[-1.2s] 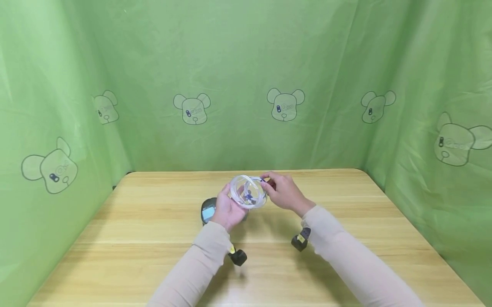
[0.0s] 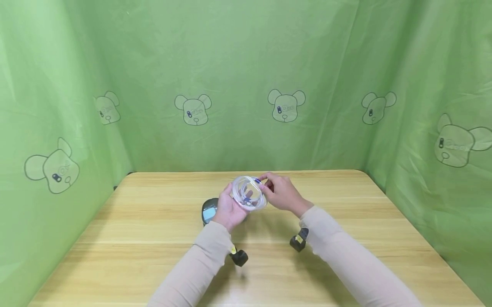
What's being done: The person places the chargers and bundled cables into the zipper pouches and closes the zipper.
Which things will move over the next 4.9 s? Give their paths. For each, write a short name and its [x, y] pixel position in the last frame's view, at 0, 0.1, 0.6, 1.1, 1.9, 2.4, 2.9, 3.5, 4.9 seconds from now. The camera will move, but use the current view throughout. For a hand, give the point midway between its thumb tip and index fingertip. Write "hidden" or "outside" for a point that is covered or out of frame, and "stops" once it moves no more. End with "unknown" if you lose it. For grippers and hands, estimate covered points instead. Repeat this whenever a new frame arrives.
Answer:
clear round zipper pouch with white trim: [248, 194] [248, 194] [249, 195] [248, 197] [245, 195] [242, 193] [244, 192] [242, 191] [222, 183]
coiled white cable: [251, 191] [251, 191] [251, 193] [251, 194] [246, 192] [245, 190] [246, 190] [244, 188] [224, 181]
left hand: [250, 181] [250, 181] [251, 180] [251, 181] [246, 181] [244, 179] [245, 178] [243, 177] [223, 171]
right hand: [270, 183] [270, 183] [269, 184] [269, 186] [273, 182] [269, 193] [258, 205] [258, 214] [259, 214]

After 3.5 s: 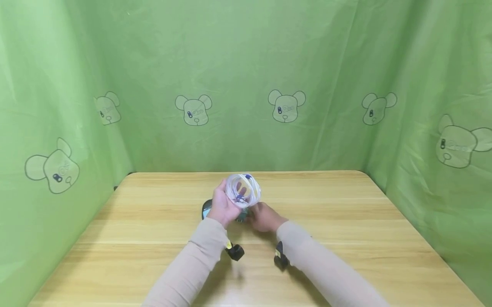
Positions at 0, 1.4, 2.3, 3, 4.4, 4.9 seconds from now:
clear round zipper pouch with white trim: [242, 191] [222, 183] [230, 187] [236, 188] stops
coiled white cable: [244, 188] [224, 181] [232, 185] [239, 187] stops
teal plug charger: [244, 216] [247, 214] [267, 214] [287, 213] [288, 204] [286, 199]
left hand: [243, 177] [224, 172] [231, 176] [237, 177] stops
right hand: [258, 215] [260, 214] [279, 215] [299, 215] [299, 205] [298, 200]

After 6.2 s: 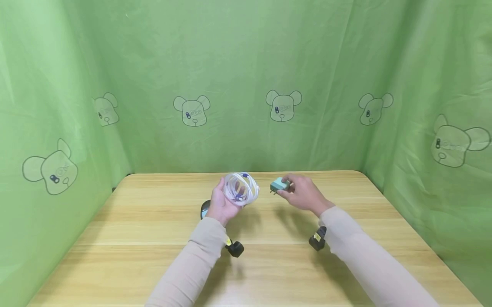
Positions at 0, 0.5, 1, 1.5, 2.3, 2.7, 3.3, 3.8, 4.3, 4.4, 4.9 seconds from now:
teal plug charger: [279, 185] [275, 179] [272, 174] [269, 173] [263, 174] [261, 176] [257, 180] [255, 182] stops
left hand: [241, 176] [243, 176] [245, 178] [247, 178] [250, 178] [251, 177] [251, 177] [252, 177] stops
right hand: [291, 186] [288, 181] [285, 177] [282, 176] [277, 177] [276, 180] [274, 183] stops

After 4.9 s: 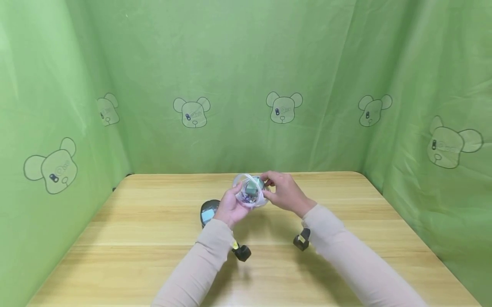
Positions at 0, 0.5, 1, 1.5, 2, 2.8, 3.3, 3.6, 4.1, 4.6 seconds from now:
right hand: [273, 186] [273, 187] [271, 187] [273, 184] [274, 181] [272, 194] [268, 198] [268, 194] [269, 191] [272, 190]

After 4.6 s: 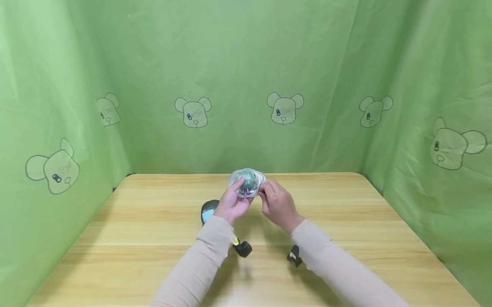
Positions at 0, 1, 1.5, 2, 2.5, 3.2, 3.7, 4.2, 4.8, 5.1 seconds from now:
right hand: [273, 191] [276, 190] [278, 189] [280, 187] [282, 186] [283, 183] [285, 183] [285, 185] [279, 189] [276, 192]

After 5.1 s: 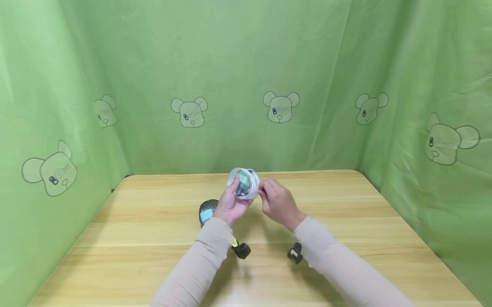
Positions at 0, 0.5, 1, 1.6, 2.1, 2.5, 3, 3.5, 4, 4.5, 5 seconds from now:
right hand: [272, 191] [273, 189] [274, 189] [275, 187] [274, 185] [276, 185] [278, 184] [278, 182] [278, 181] [278, 181] [274, 183]

